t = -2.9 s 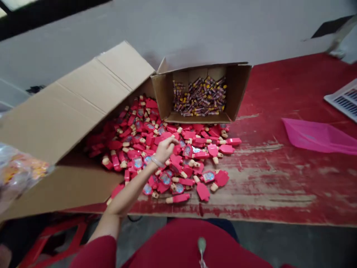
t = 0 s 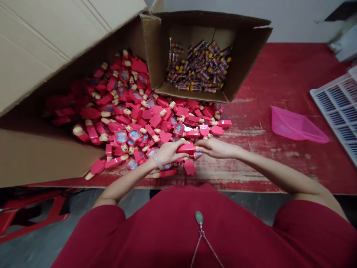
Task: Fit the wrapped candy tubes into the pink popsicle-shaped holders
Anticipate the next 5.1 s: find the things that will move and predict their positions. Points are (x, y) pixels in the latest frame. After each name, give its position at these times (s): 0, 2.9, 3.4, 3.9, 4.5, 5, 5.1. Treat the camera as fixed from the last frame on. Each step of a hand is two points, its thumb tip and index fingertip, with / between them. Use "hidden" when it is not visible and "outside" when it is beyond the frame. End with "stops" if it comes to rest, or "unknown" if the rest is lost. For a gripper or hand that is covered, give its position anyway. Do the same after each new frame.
pink popsicle-shaped holder: (187, 149) hidden (253, 112) stops
pink popsicle-shaped holder: hidden hidden hidden hidden (168, 118) (174, 121) (175, 121)
wrapped candy tube: hidden hidden hidden (201, 99) (182, 123) (186, 131) (189, 133)
right hand: (195, 149)/(197, 151) (223, 59)/(224, 52) (205, 87)/(208, 88) (199, 99)/(200, 96) (180, 126)/(179, 121) (183, 133)/(183, 128) (183, 131)/(184, 128)

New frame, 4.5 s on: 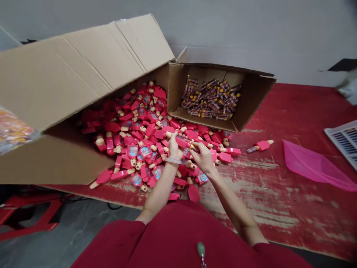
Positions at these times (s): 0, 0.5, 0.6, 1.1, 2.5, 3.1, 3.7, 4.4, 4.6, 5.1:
pink popsicle-shaped holder: (181, 141) (187, 146) (188, 147) (185, 148) (253, 147) (242, 137) stops
wrapped candy tube: (193, 147) (197, 156) (199, 158) (193, 156) hidden (235, 144) stops
pink popsicle-shaped holder: hidden hidden hidden hidden hidden (187, 147) (188, 173) (187, 184) (188, 185) (192, 183)
wrapped candy tube: hidden hidden hidden hidden hidden hidden (199, 172) (200, 185) (201, 186) (204, 184)
left hand: (178, 129)/(179, 133) (185, 132)/(186, 134) (187, 132)/(187, 133) (187, 130)/(182, 133) (197, 159)/(198, 154) (188, 149)/(184, 144) (190, 173)/(187, 174) (188, 187)/(184, 188) (188, 187)/(188, 193) (195, 187)/(190, 186)
right hand: (190, 149)/(190, 144) (193, 156)/(193, 151) (193, 155)/(193, 152) (187, 156)/(191, 155) (243, 145)/(248, 143) (205, 119)/(207, 116) (199, 175)/(196, 169) (198, 185)/(199, 183) (200, 186)/(199, 184) (202, 186)/(200, 182)

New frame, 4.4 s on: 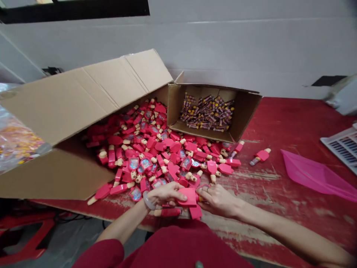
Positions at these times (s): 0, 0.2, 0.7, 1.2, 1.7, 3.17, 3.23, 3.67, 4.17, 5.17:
pink popsicle-shaped holder: (187, 197) (188, 198) (192, 194) (198, 183) (202, 181) (211, 179) (225, 164) (242, 147) (254, 147) (254, 147)
wrapped candy tube: (201, 198) (202, 199) (205, 196) (210, 174) (214, 178) (220, 184) (234, 173) (247, 165) (260, 157) (260, 157)
left hand: (188, 200)/(185, 201) (188, 199)/(189, 206) (195, 199)/(190, 199) (205, 196)/(194, 197) (203, 188)/(202, 176) (198, 182)/(206, 171) (196, 176)/(200, 161) (189, 169)/(190, 160) (195, 169)/(196, 163) (185, 168)/(183, 167)
right hand: (199, 198)/(200, 196) (200, 199)/(200, 197) (203, 198)/(201, 195) (210, 172)/(215, 179) (214, 175)/(216, 176) (221, 183)/(222, 183) (228, 178)/(229, 178) (237, 152)/(238, 148) (223, 147)/(229, 143) (192, 130)/(192, 128)

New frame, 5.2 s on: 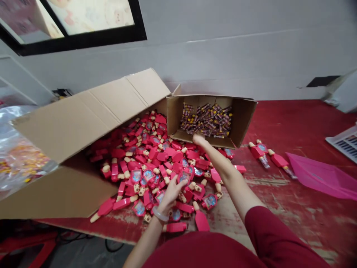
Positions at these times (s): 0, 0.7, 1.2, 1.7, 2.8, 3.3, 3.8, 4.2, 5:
pink popsicle-shaped holder: (185, 177) (185, 182) (191, 188) (196, 196) (226, 172) (257, 160) stops
wrapped candy tube: hidden (201, 177) (206, 188) (209, 196) (239, 182) (269, 170) stops
left hand: (188, 178)/(187, 177) (191, 186)/(189, 181) (197, 195)/(193, 192) (201, 202)/(199, 204) (196, 178)/(201, 167) (196, 173)/(192, 160) (192, 174)/(191, 162) (194, 174)/(191, 162) (177, 166)/(172, 164)
right hand: (193, 138)/(192, 136) (201, 182)/(201, 175) (206, 187)/(206, 187) (211, 196)/(208, 194) (231, 188)/(238, 189) (222, 134)/(229, 127) (202, 130)/(208, 125) (194, 139)/(192, 134) (202, 151)/(201, 149)

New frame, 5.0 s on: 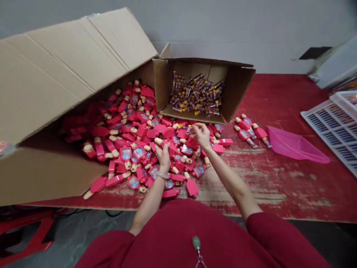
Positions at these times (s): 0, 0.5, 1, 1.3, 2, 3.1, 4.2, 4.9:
pink popsicle-shaped holder: (165, 145) (172, 148) (180, 150) (175, 145) (181, 150) (190, 147) (264, 144) (264, 144)
wrapped candy tube: (194, 128) (189, 147) (191, 152) (185, 154) (191, 166) (197, 165) (254, 149) (254, 149)
wrapped candy tube: hidden (193, 153) (193, 158) (195, 163) (201, 178) (204, 185) (193, 154) (192, 154)
right hand: (193, 126)/(192, 125) (195, 139)/(194, 141) (189, 147)/(190, 145) (184, 156)/(183, 149) (187, 165)/(184, 168) (194, 168)/(194, 171) (200, 152)/(199, 146) (204, 151)/(207, 147)

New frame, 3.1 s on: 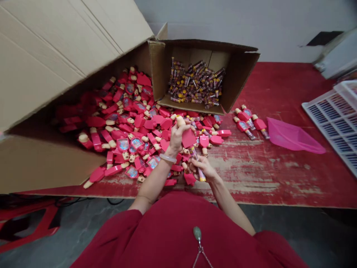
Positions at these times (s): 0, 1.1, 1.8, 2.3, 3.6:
pink popsicle-shaped holder: (189, 138) (263, 134) stops
wrapped candy tube: (194, 153) (253, 139) stops
wrapped candy tube: (201, 173) (191, 145) (190, 144) (189, 142) (185, 155)
left hand: (191, 123)/(189, 121) (165, 130)/(168, 135) (166, 136)/(169, 141) (162, 134)/(166, 138) (175, 127)/(172, 130)
right hand: (192, 158)/(192, 161) (198, 142)/(198, 136) (202, 141)/(205, 137) (189, 143)/(194, 138) (186, 154)/(183, 157)

